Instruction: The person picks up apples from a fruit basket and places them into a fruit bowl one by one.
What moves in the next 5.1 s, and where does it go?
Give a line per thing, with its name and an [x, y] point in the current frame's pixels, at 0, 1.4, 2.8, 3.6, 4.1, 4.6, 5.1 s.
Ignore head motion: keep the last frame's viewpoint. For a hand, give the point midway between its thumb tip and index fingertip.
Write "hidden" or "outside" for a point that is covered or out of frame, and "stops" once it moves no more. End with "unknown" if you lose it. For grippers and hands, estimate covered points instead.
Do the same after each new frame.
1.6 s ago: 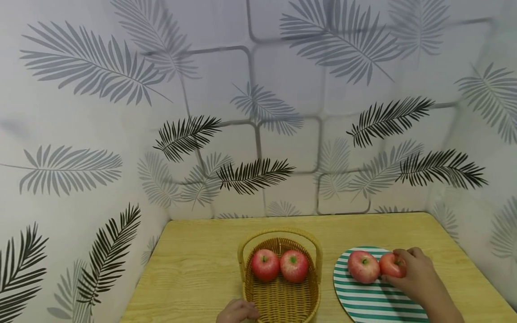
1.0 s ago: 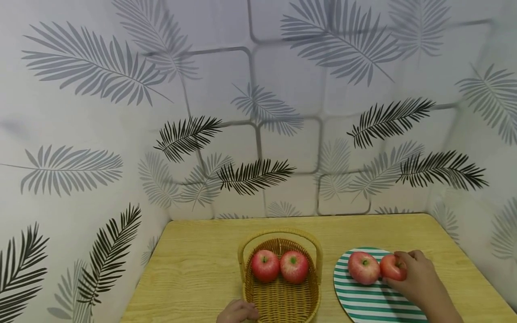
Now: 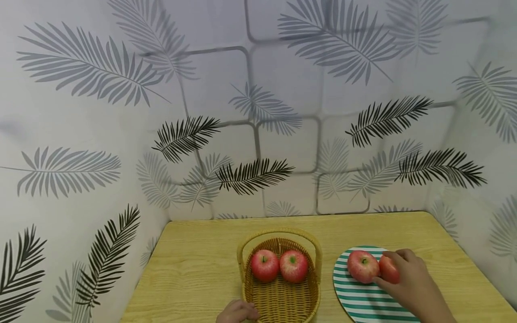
right hand: [367, 260] [350, 265] [325, 278] [309, 282] [298, 285] [289, 288] [284, 285]

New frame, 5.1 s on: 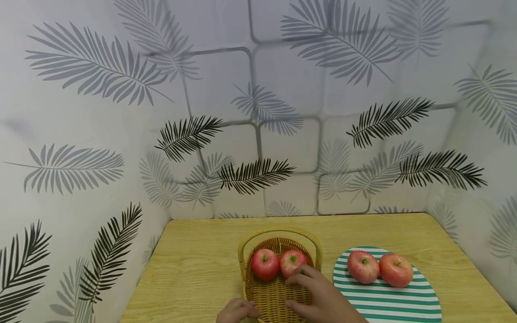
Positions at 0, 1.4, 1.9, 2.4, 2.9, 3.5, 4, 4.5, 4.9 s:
right hand: [284, 283] [274, 277] [272, 273] [273, 268] [272, 263] [267, 259] [263, 257] stops

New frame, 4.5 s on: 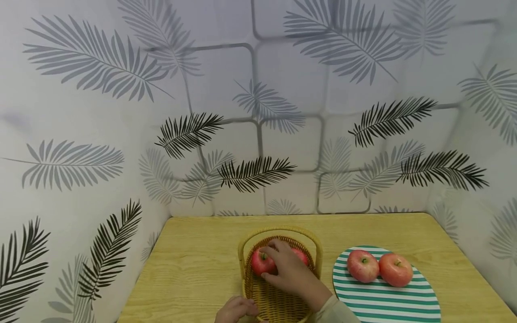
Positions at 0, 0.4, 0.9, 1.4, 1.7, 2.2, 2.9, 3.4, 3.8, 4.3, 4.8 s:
red apple: [263, 263] [263, 263] [261, 262] [261, 263] [261, 264] [261, 269] [263, 278] [267, 282] [272, 287] [278, 290] [287, 285]
right hand: [261, 254] [259, 254] [257, 255] [257, 256] [257, 257] [257, 262] [259, 270] [261, 274] [265, 277] [269, 281] [277, 277]

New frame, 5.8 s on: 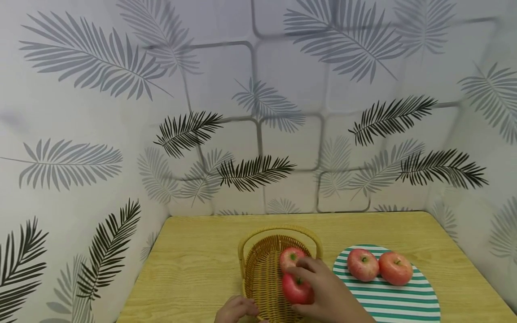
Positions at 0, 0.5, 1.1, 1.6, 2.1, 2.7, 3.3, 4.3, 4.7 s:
red apple: [298, 288] [305, 291] [319, 291] [327, 292] [337, 291] [357, 291] [370, 291] [392, 294] [401, 295]
right hand: [286, 278] [292, 280] [305, 281] [313, 281] [322, 280] [338, 279] [352, 280] [371, 280] [380, 280]

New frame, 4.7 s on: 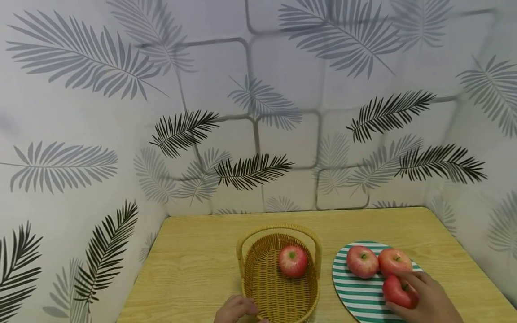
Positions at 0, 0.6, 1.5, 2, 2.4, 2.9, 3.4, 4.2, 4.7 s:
red apple: [400, 292] [405, 293] [406, 294] [406, 295] [406, 294] [409, 300] stops
right hand: [379, 278] [385, 279] [386, 279] [386, 279] [384, 279] [368, 279] [359, 278] [336, 281] [328, 282]

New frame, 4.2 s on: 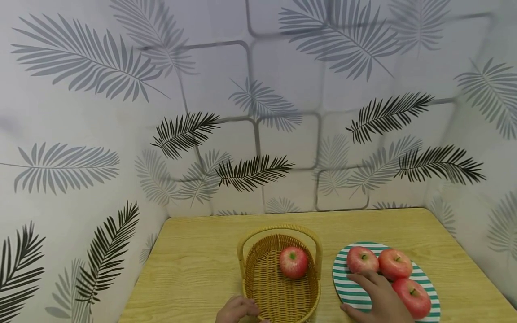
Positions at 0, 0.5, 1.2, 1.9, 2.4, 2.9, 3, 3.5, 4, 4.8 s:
right hand: [337, 281] [329, 282] [322, 284] [316, 288] [312, 290] [306, 292] [305, 292] [302, 292] [298, 290] [290, 288]

